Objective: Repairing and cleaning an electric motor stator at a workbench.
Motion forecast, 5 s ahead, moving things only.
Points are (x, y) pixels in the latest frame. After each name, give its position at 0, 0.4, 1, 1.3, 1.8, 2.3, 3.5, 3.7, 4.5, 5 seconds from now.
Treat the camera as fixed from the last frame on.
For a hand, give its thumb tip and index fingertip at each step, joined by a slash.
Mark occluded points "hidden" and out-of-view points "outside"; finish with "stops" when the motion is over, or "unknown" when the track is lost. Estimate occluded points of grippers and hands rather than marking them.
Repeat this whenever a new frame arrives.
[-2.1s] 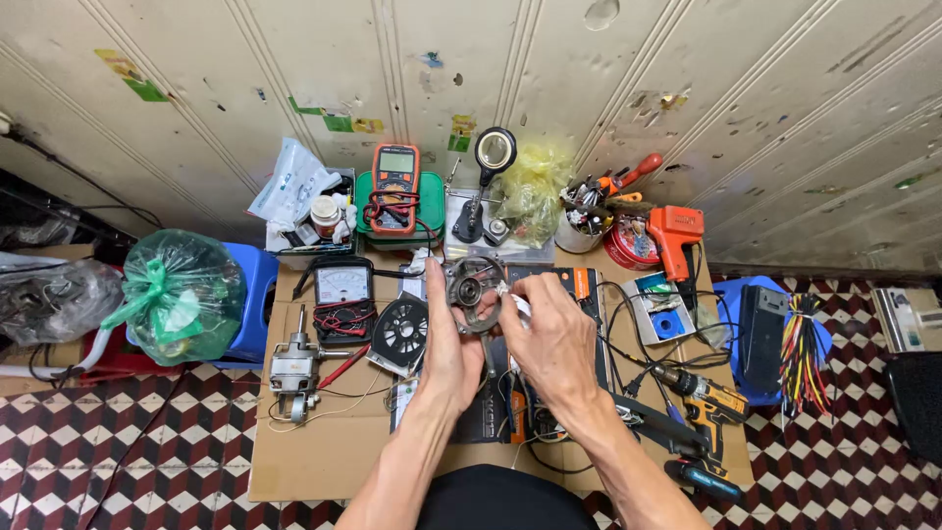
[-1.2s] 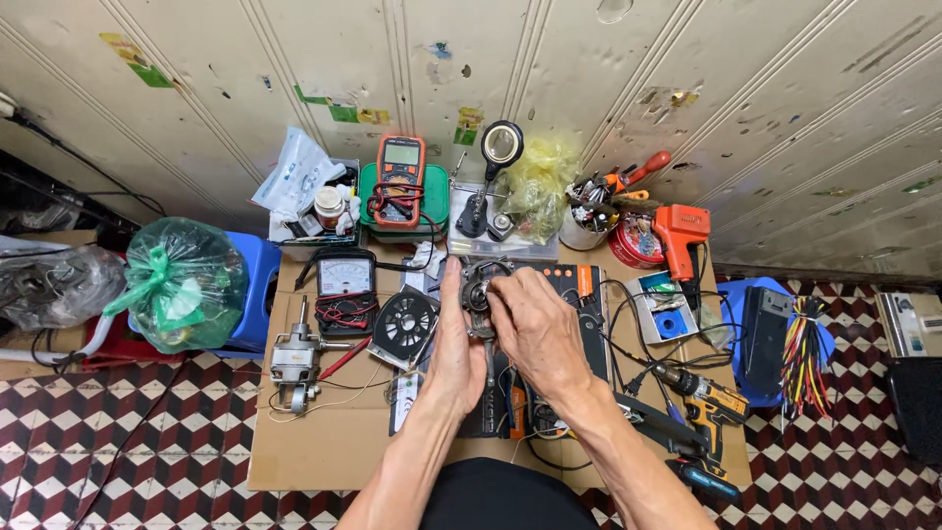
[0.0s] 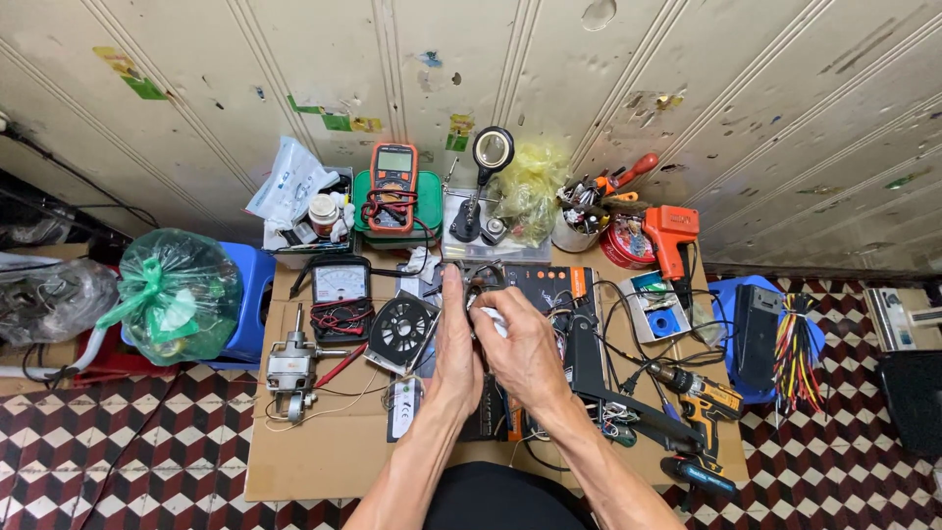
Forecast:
round metal motor end cover: (480, 294) (493, 295) (489, 297) (495, 300) (483, 296) (492, 296) (487, 301) (490, 301) (439, 300) (443, 322)
large crumpled white tissue: (495, 317) (516, 331) (521, 311) (523, 302) (499, 315) (510, 304) hidden hidden (556, 339) (551, 331)
left hand: (445, 279)/(482, 272) (472, 285)/(489, 278) (454, 278)/(495, 274) (469, 290)/(478, 272) (447, 276)/(493, 273) (463, 282)/(482, 268) (450, 276)/(501, 275) (454, 278)/(502, 276) (395, 280)/(454, 279) (403, 299)/(456, 303)
right hand: (477, 312)/(479, 305) (506, 290)/(509, 285) (491, 304)/(494, 291) (506, 289)/(514, 285) (488, 317)/(490, 303) (497, 297)/(502, 288) (500, 311)/(500, 289) (501, 309)/(501, 290) (562, 301)/(560, 295) (554, 299)/(556, 272)

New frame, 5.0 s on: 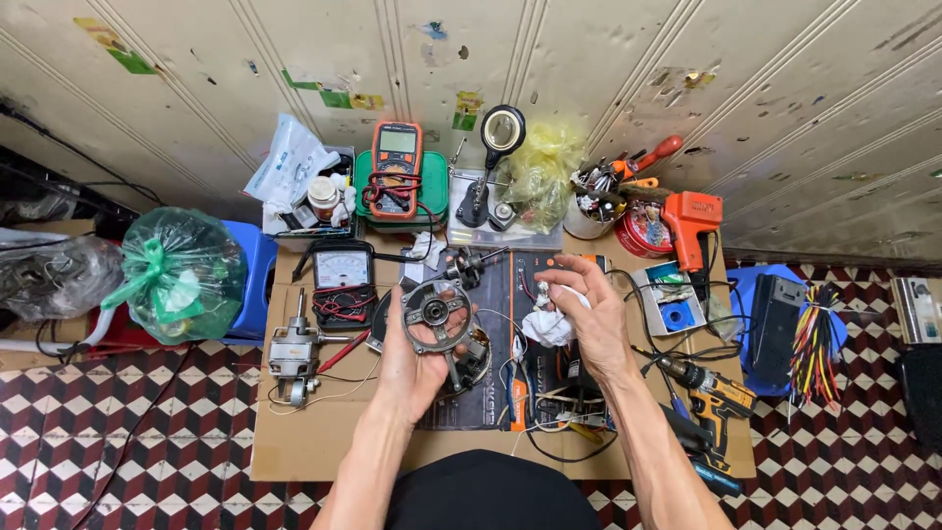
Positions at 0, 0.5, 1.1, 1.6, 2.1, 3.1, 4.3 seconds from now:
round metal motor end cover: (436, 314) (481, 344) (502, 332) (461, 314) (452, 327) (499, 304) (503, 295)
large crumpled white tissue: (549, 322) (528, 318) (528, 314) (509, 286) (523, 279) (533, 272) (504, 256)
left hand: (393, 290)/(450, 294) (464, 312)/(495, 309) (506, 297)/(513, 316) (451, 275)/(465, 281) (445, 287)/(463, 297) (514, 296)/(493, 247) (502, 260)/(516, 270)
right hand: (552, 289)/(555, 261) (542, 300)/(545, 273) (541, 318)/(532, 279) (554, 299)/(538, 293) (586, 279)/(580, 276) (569, 264)/(558, 261) (523, 261)/(525, 250)

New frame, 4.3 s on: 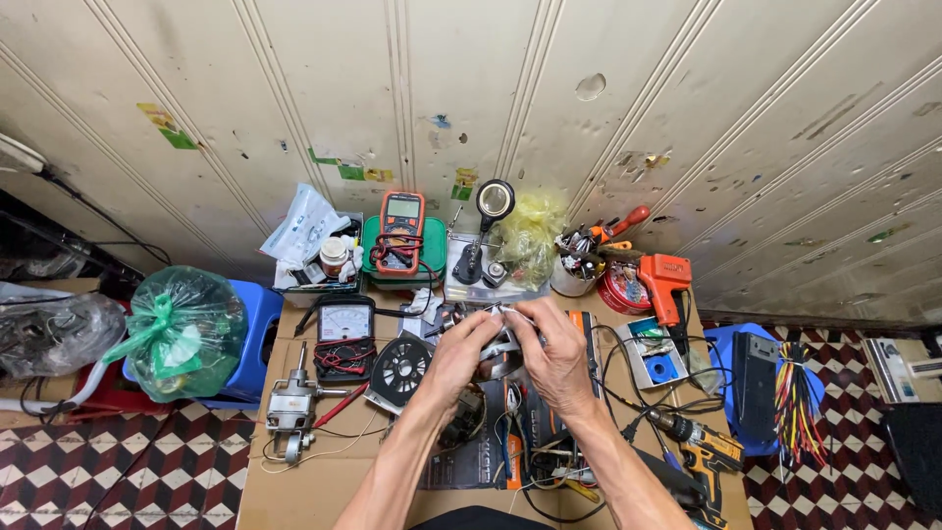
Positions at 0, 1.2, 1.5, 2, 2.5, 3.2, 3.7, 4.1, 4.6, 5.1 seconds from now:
round metal motor end cover: (496, 350) (497, 355) (497, 356) (500, 366) (504, 378) (497, 391) (472, 407) (409, 370) (381, 317) (405, 320)
large crumpled white tissue: (497, 314) (515, 314) (519, 304) (498, 322) (506, 337) (513, 336) (450, 323) (405, 314) (413, 311) (413, 311)
small piece of white tissue: hidden hidden hidden (541, 306) (567, 328) (574, 327) (492, 337) (512, 342) (537, 374) (541, 392)
left hand: (496, 318)/(508, 328) (498, 330)/(501, 323) (501, 328)/(504, 317) (518, 333)/(518, 331) (501, 345)/(512, 355) (496, 360)/(478, 323) (472, 371)/(478, 356) (387, 348)/(405, 337) (362, 306)/(376, 304) (387, 300)/(407, 305)
right hand: (515, 318)/(516, 309) (542, 298)/(530, 284) (506, 327)/(496, 317) (525, 317)/(513, 322) (554, 333)/(542, 335) (555, 336)/(545, 342) (483, 354)/(475, 361) (501, 357)/(490, 357) (524, 386)/(511, 392) (528, 406)/(517, 411)

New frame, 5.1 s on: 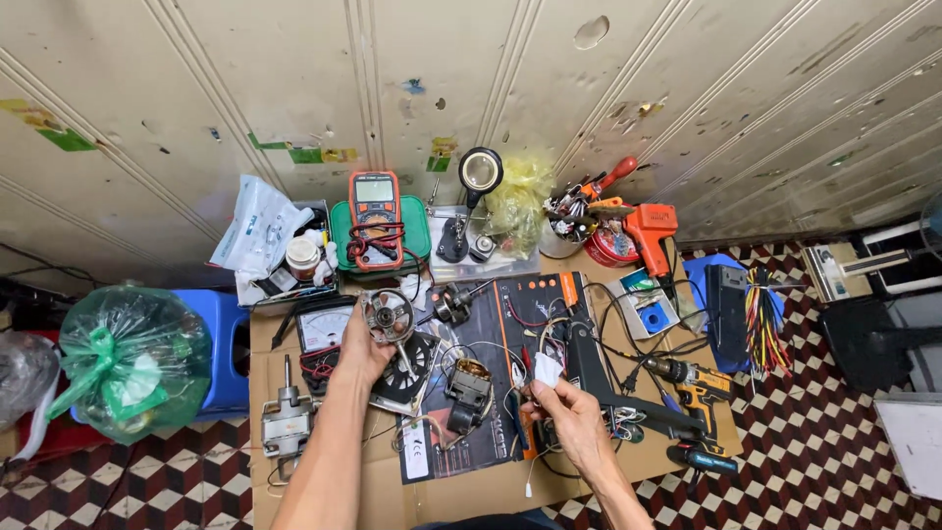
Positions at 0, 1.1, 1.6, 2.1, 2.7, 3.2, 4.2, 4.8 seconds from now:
round metal motor end cover: (387, 315) (514, 450) (521, 472) (507, 458) (508, 443) (516, 441) (513, 425) (506, 382)
small piece of white tissue: (548, 370) (531, 419) (516, 425) (527, 399) (558, 404) (526, 452) hidden (510, 381)
left hand: (363, 297)/(385, 298) (492, 415)/(521, 414) (493, 440)/(523, 427) (478, 431)/(507, 411) (465, 429)/(516, 416) (473, 432)/(509, 417) (510, 427)/(503, 413) (500, 381)/(501, 375)
right hand: (538, 387)/(526, 392) (545, 422)/(525, 412) (529, 415)/(512, 427) (541, 394)/(533, 392) (570, 407)/(562, 392) (533, 451)/(531, 437) (551, 428)/(536, 418) (572, 354)/(554, 333)

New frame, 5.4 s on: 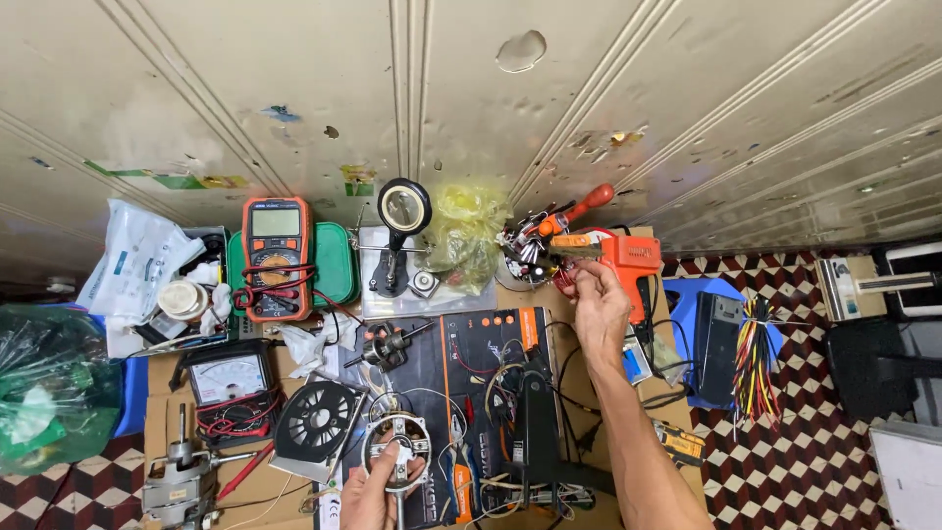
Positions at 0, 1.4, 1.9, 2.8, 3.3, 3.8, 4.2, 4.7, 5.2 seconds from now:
round metal motor end cover: (396, 450) hidden (407, 447) (375, 434) (340, 502) (407, 506) (404, 505) (418, 478) (435, 452)
small piece of white tissue: (402, 455) hidden (413, 451) (382, 438) (348, 502) (414, 509) (411, 508) (425, 481) (441, 456)
metal tweezers: hidden hidden hidden (599, 216) (472, 428) outside outside (574, 363) (584, 292)
right hand: (582, 273)/(575, 266) (579, 243)/(564, 242) (547, 210)/(546, 198) (648, 251)/(644, 246) (502, 450)/(481, 429) outside outside (584, 378)/(584, 366) (606, 316)/(593, 296)

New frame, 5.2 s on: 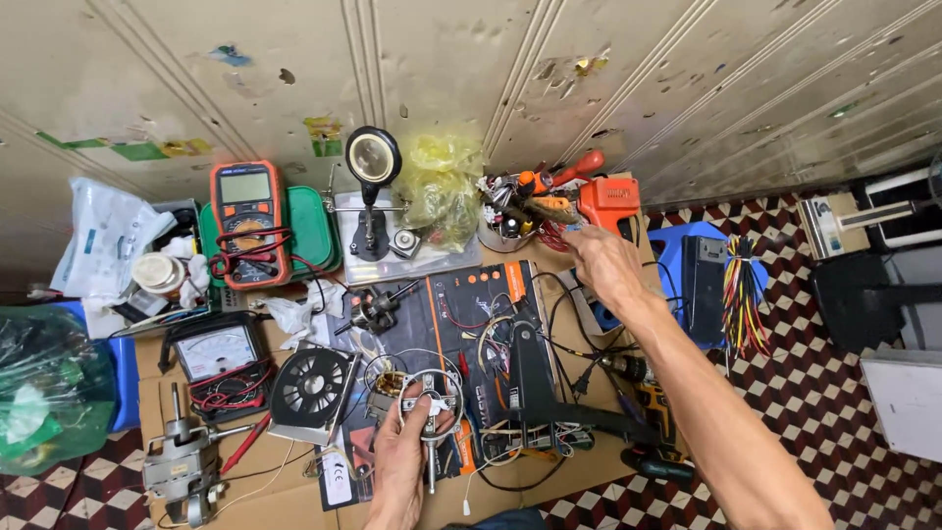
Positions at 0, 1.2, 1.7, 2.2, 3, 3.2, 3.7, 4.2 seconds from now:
round metal motor end cover: (431, 403) (431, 394) (425, 400) (386, 436) (372, 448) stops
small piece of white tissue: (437, 406) (436, 398) (432, 403) (394, 438) (380, 450) stops
metal can full of hand tools: (505, 224) (505, 224) (505, 224) (505, 224) (505, 224) (509, 209) (517, 206) (518, 220)
left hand: (425, 401)/(428, 386) (424, 392)/(426, 379) (418, 396)/(419, 384) (378, 435)/(379, 421) (366, 447)/(362, 433) stops
right hand: (583, 254)/(568, 236) (544, 222)/(546, 220) (493, 264)/(492, 269) (499, 230)/(486, 245) (481, 205)/(465, 232) (482, 196)/(469, 218) (502, 221)/(494, 226) (538, 241)/(527, 242)

